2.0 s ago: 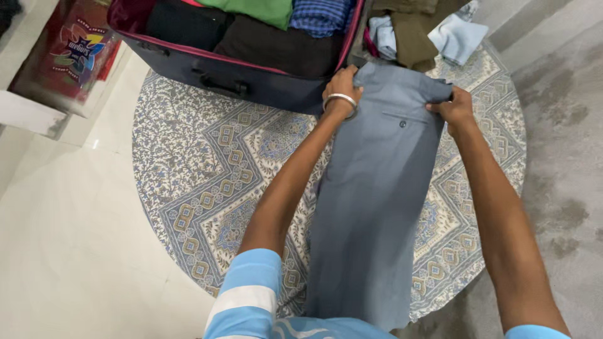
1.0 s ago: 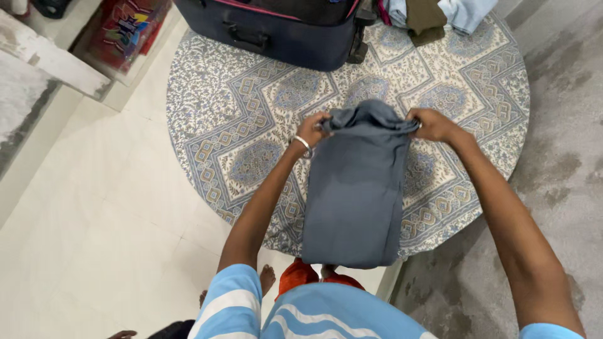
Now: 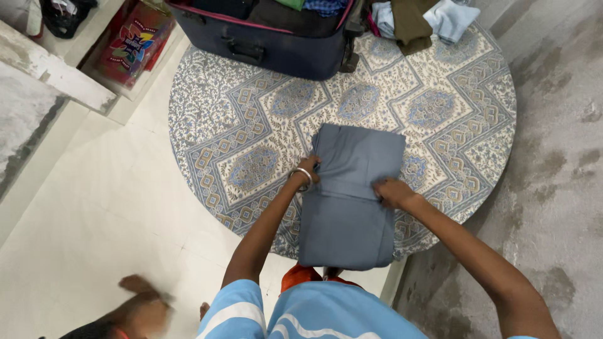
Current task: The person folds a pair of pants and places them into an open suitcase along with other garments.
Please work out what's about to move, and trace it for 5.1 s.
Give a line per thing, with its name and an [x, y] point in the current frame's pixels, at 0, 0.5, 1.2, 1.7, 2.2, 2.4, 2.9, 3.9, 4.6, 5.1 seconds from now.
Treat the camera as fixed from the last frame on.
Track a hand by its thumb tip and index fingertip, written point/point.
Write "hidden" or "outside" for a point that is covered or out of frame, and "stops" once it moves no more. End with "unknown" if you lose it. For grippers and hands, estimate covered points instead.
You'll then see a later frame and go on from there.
gray-blue pants: [351, 196] [353, 192] [362, 190] [371, 141] [366, 148] [358, 181] [351, 204] [357, 193] [383, 96] [384, 110]
left hand: [319, 180]/[320, 158] [333, 131]/[322, 132] [346, 138]/[343, 127] [354, 64]/[353, 47] [350, 77]/[350, 60] [333, 122]/[340, 109] [312, 208]/[328, 183] [342, 147]/[339, 121] [361, 59]/[359, 36] [359, 156]/[341, 151]
right hand: [382, 202]/[380, 191] [387, 136]/[402, 129] [393, 151]/[397, 136] [412, 78]/[422, 64] [415, 86]/[419, 70] [407, 137]/[410, 122] [378, 214]/[373, 195] [376, 160]/[381, 134] [415, 60]/[425, 40] [393, 156]/[420, 136]

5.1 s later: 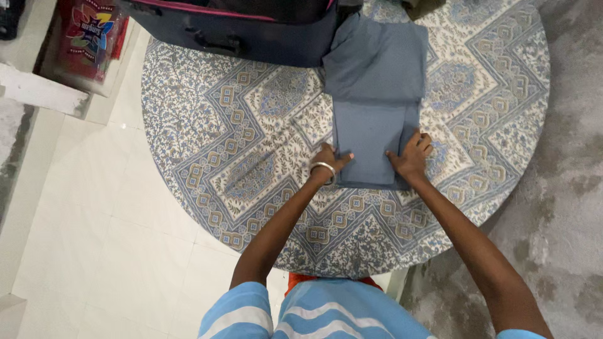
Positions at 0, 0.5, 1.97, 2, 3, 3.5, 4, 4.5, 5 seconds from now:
gray-blue pants: [376, 102] [373, 91] [363, 105] [363, 105] [376, 67] [379, 65] [369, 71] [364, 80] [366, 88]
left hand: [352, 158]/[332, 152] [343, 153]/[331, 148] [332, 165]/[334, 158] [332, 166]/[333, 158] [356, 74]/[355, 71] [344, 86]/[347, 66] [334, 74]/[326, 67] [332, 94]/[320, 86] [335, 87]/[311, 94]
right hand: [390, 154]/[419, 130] [399, 148]/[418, 144] [385, 165]/[385, 164] [382, 165]/[383, 163] [396, 9]/outside [398, 24]/[396, 11] [391, 53]/[389, 41] [383, 126]/[372, 100] [392, 87]/[417, 93]

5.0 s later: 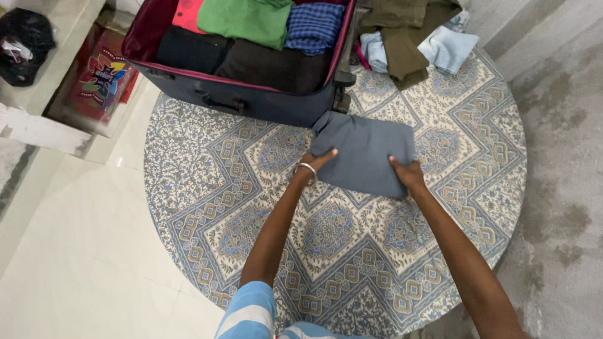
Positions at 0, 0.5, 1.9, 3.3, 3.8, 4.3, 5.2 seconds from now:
gray-blue pants: [365, 154] [366, 149] [349, 202] [344, 207] [341, 214] [330, 235] [291, 308]
left hand: [336, 153]/[312, 155] [339, 151]/[315, 147] [328, 177]/[319, 160] [318, 199]/[301, 190] [314, 209]/[309, 201] [293, 238]/[294, 222] [256, 302]/[251, 282]
right hand: [389, 156]/[413, 162] [388, 153]/[397, 159] [350, 194]/[359, 174] [367, 199]/[385, 209] [361, 218]/[369, 209] [356, 241]/[369, 228] [311, 323]/[328, 309]

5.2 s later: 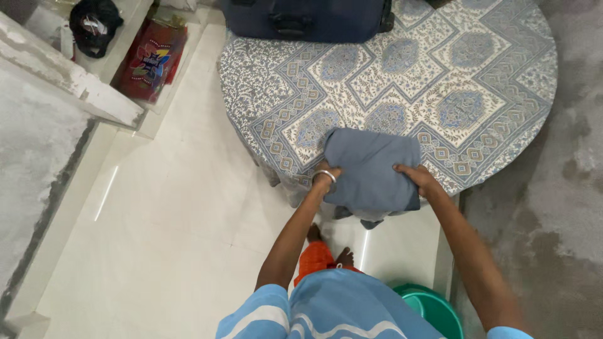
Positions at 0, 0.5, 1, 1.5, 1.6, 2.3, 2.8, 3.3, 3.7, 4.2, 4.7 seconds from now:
gray-blue pants: [372, 170] [367, 170] [322, 127] [266, 75] [258, 63] outside outside outside outside outside outside
left hand: [341, 170]/[332, 163] [346, 164]/[339, 162] [300, 123]/[299, 118] [247, 83]/[245, 81] [235, 68]/[235, 68] outside outside outside outside [255, 11]/outside [246, 20]/outside
right hand: [396, 167]/[404, 170] [388, 165]/[401, 169] [348, 123]/[359, 123] [286, 64]/[292, 64] [276, 54]/[282, 54] outside outside outside outside [284, 16]/outside [283, 25]/outside

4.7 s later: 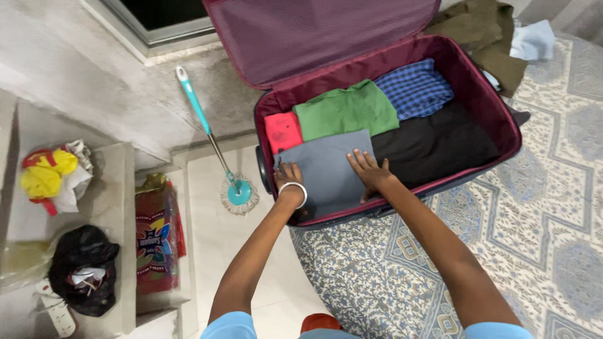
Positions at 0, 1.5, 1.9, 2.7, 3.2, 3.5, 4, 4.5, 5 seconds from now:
gray-blue pants: [329, 173] [317, 165] stops
light blue jeans: [531, 41] [531, 41] [531, 41] [531, 41] [531, 41] [531, 41] [531, 41] [516, 53] [586, 172]
olive green garment: [481, 36] [481, 36] [481, 36] [481, 36] [481, 36] [481, 36] [481, 36] [481, 36] outside
left hand: [303, 209]/[290, 163] [433, 269]/[429, 233] [505, 324]/[490, 281] [521, 261]/[508, 234] [532, 234]/[516, 207] [548, 206]/[533, 188] [526, 191]/[511, 171] [524, 195]/[511, 173] [572, 163]/[560, 163]
right hand: [366, 205]/[348, 156] [484, 263]/[495, 233] [557, 301]/[572, 275] [533, 264]/[532, 234] [526, 227]/[516, 200] [533, 175]/[525, 153] [533, 115]/[532, 83] [501, 106]/[496, 106] outside

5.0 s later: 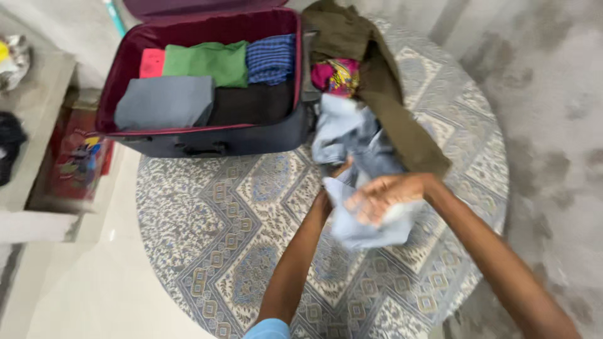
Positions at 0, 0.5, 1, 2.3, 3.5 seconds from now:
light blue jeans: [363, 174] [349, 204] [325, 221] [321, 227] [321, 227]
left hand: [350, 162]/[354, 163] [322, 208]/[331, 207] [277, 230]/[277, 230] [121, 138]/[138, 148] [109, 87]/[119, 116]
right hand: [379, 205]/[359, 205] [382, 174]/[404, 164] [341, 202]/[380, 185] [132, 131]/[140, 143] [153, 84]/[148, 109]

